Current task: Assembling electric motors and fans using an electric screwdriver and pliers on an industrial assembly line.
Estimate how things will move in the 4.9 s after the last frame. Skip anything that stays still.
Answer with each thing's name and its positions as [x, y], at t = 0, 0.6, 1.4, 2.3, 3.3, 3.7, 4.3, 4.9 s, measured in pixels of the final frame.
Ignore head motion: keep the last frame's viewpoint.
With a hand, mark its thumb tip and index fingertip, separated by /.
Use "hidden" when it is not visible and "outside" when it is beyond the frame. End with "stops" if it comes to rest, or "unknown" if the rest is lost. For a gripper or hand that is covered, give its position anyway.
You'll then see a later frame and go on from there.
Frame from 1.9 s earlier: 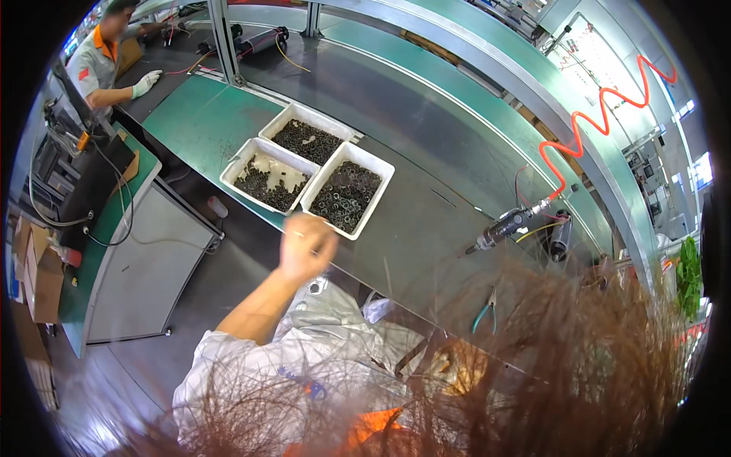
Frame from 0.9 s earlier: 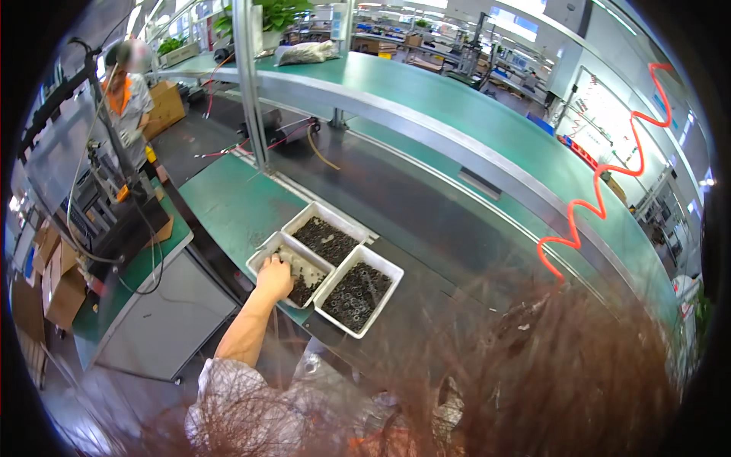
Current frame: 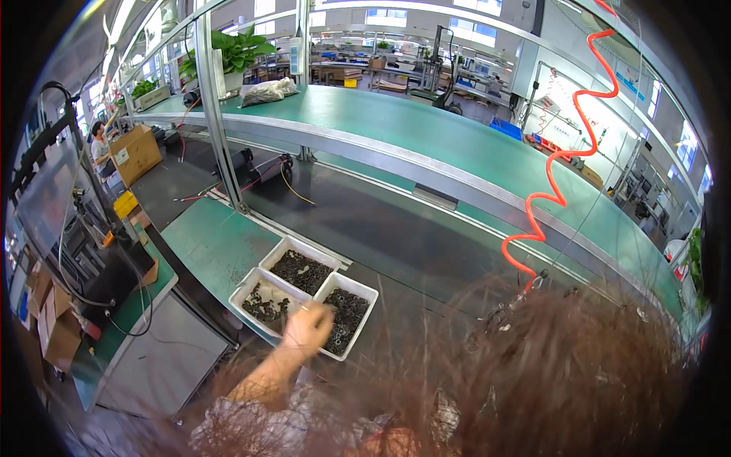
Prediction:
left hand: [328, 317]/[329, 310] [400, 375]/[402, 368] [399, 369]/[402, 364] [399, 369]/[399, 365] [399, 367]/[399, 362] stops

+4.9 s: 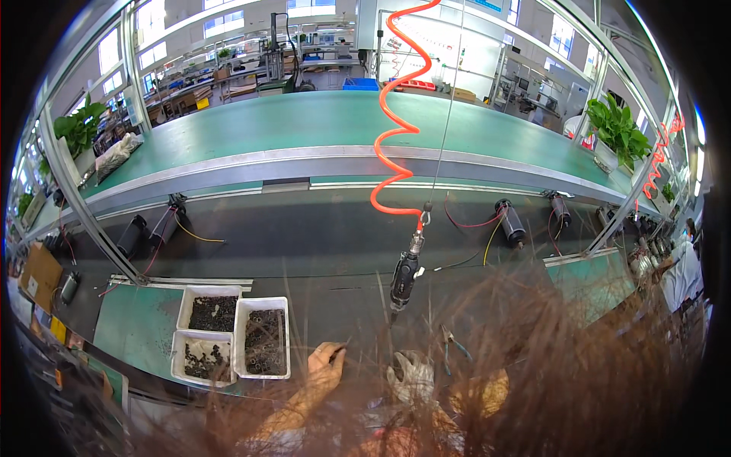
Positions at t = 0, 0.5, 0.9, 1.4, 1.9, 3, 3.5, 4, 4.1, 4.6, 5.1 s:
small black screw: [340, 350] [341, 352] [340, 352] [339, 350] [337, 348] [325, 349] [326, 356] [312, 360] hidden hidden hidden
left hand: [345, 352]/[343, 347] [347, 354]/[344, 349] [344, 353]/[344, 347] [344, 353]/[343, 346] [344, 354]/[342, 347] [322, 357]/[316, 346] [319, 365]/[319, 352] [306, 364]/[304, 355] [282, 357]/[279, 350] [231, 353]/[224, 349] [241, 354]/[231, 347]

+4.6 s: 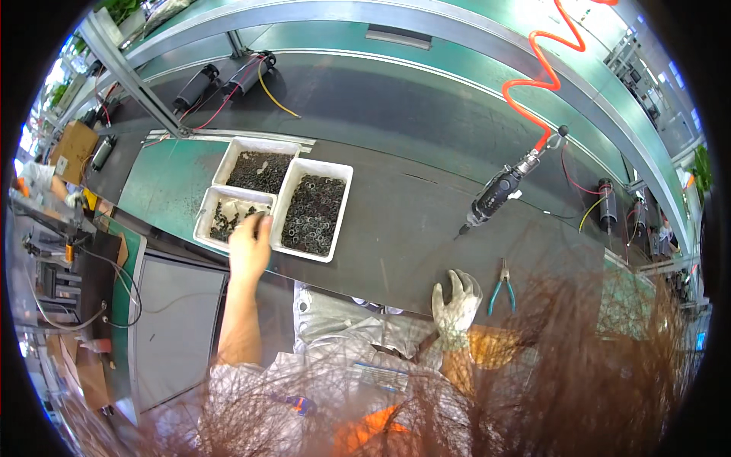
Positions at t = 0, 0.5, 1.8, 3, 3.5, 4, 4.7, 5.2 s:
left hand: [265, 220]/[259, 214] [277, 223]/[267, 213] [277, 227]/[271, 217] [271, 187]/[263, 184] [265, 173]/[263, 169] [299, 194]/[296, 198] [395, 277]/[394, 267] [397, 267]/[398, 260]
right hand: [440, 288]/[452, 272] [439, 288]/[452, 273] [440, 286]/[451, 272] [439, 288]/[452, 274] [439, 287]/[452, 272] [442, 287]/[457, 271] [430, 282]/[444, 259] [459, 271]/[474, 251]

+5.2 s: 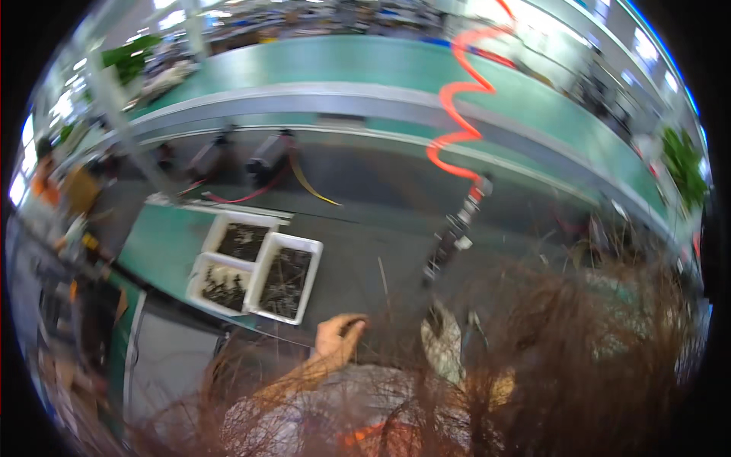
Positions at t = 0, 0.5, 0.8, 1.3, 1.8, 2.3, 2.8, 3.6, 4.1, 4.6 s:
black power screwdriver: [448, 243] [428, 248] [434, 248] [452, 305] [445, 300] [449, 294] [475, 297] [458, 298] [448, 268] [438, 254]
left hand: [358, 326]/[359, 320] [353, 332]/[354, 327] [361, 318]/[362, 311] [377, 337]/[374, 329] [376, 331]/[377, 324] [380, 336]/[376, 330] [384, 330]/[385, 325] [388, 332]/[388, 322] [320, 280]/[321, 269] [239, 252]/[241, 233]
right hand: [417, 324]/[430, 304] [417, 261]/[424, 251] [411, 261]/[415, 253] [452, 294]/[463, 266] [445, 294]/[456, 267] [445, 298]/[459, 271] [441, 302]/[457, 283] [428, 299]/[440, 282] [421, 282]/[434, 264] [468, 272]/[482, 255]

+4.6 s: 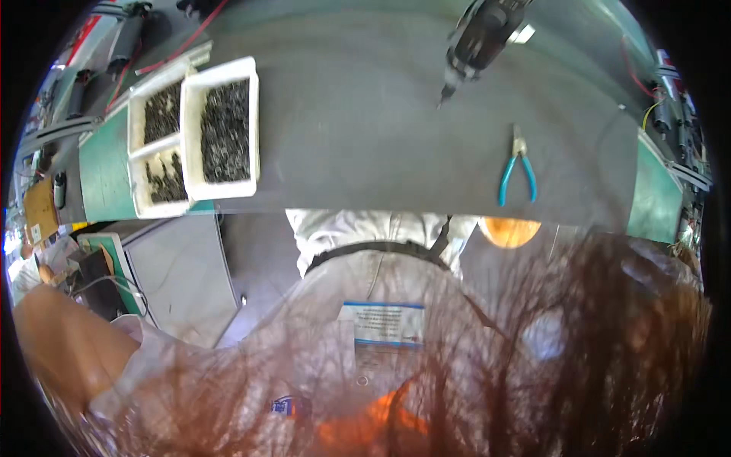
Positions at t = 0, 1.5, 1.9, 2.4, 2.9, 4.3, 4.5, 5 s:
black power screwdriver: [482, 37] [482, 37] [486, 35] [490, 36] [481, 34] [442, 45] [432, 45] [381, 32]
gray motor with colored wires: outside outside outside outside outside [360, 40] [368, 42] [367, 42]
right hand: [539, 79]/[560, 57] [572, 105]/[589, 81] [473, 85]/[497, 47] [452, 69]/[462, 38] [439, 61]/[452, 44] [496, 85]/[513, 55] [484, 101]/[509, 59] [435, 102]/[459, 69]

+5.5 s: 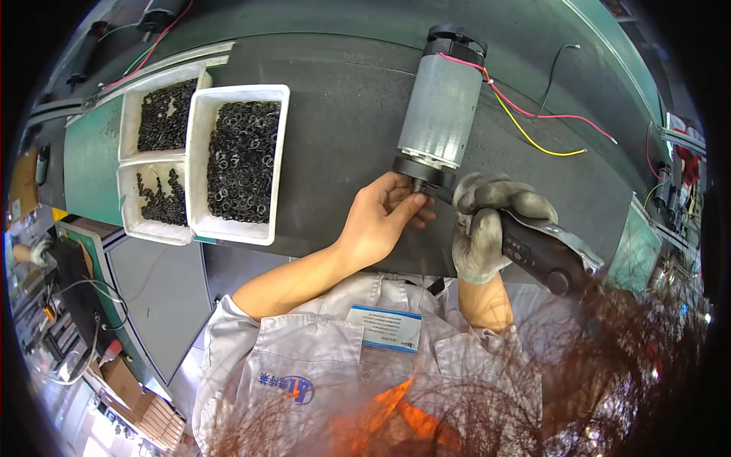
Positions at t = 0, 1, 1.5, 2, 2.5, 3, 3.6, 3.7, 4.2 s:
black power screwdriver: [528, 243] [542, 207] [546, 195] [571, 314] [554, 299] [552, 277] [544, 250] [543, 247] [543, 237]
small black screw: hidden hidden hidden [438, 264] [429, 258] [446, 235] hidden hidden hidden
left hand: [422, 197]/[422, 191] [169, 182]/[162, 178] [291, 203]/[285, 193] [424, 270]/[428, 252] [419, 267]/[420, 253] [407, 231]/[405, 215] [425, 201]/[429, 197] [425, 201]/[428, 197] [384, 211]/[379, 201]
right hand: [479, 217]/[524, 191] [483, 150]/[510, 133] [518, 191]/[541, 173] [570, 350]/[617, 322] [556, 327]/[607, 295] [552, 287]/[600, 253] [513, 237]/[564, 207] [508, 233]/[558, 204] [503, 222]/[543, 205]

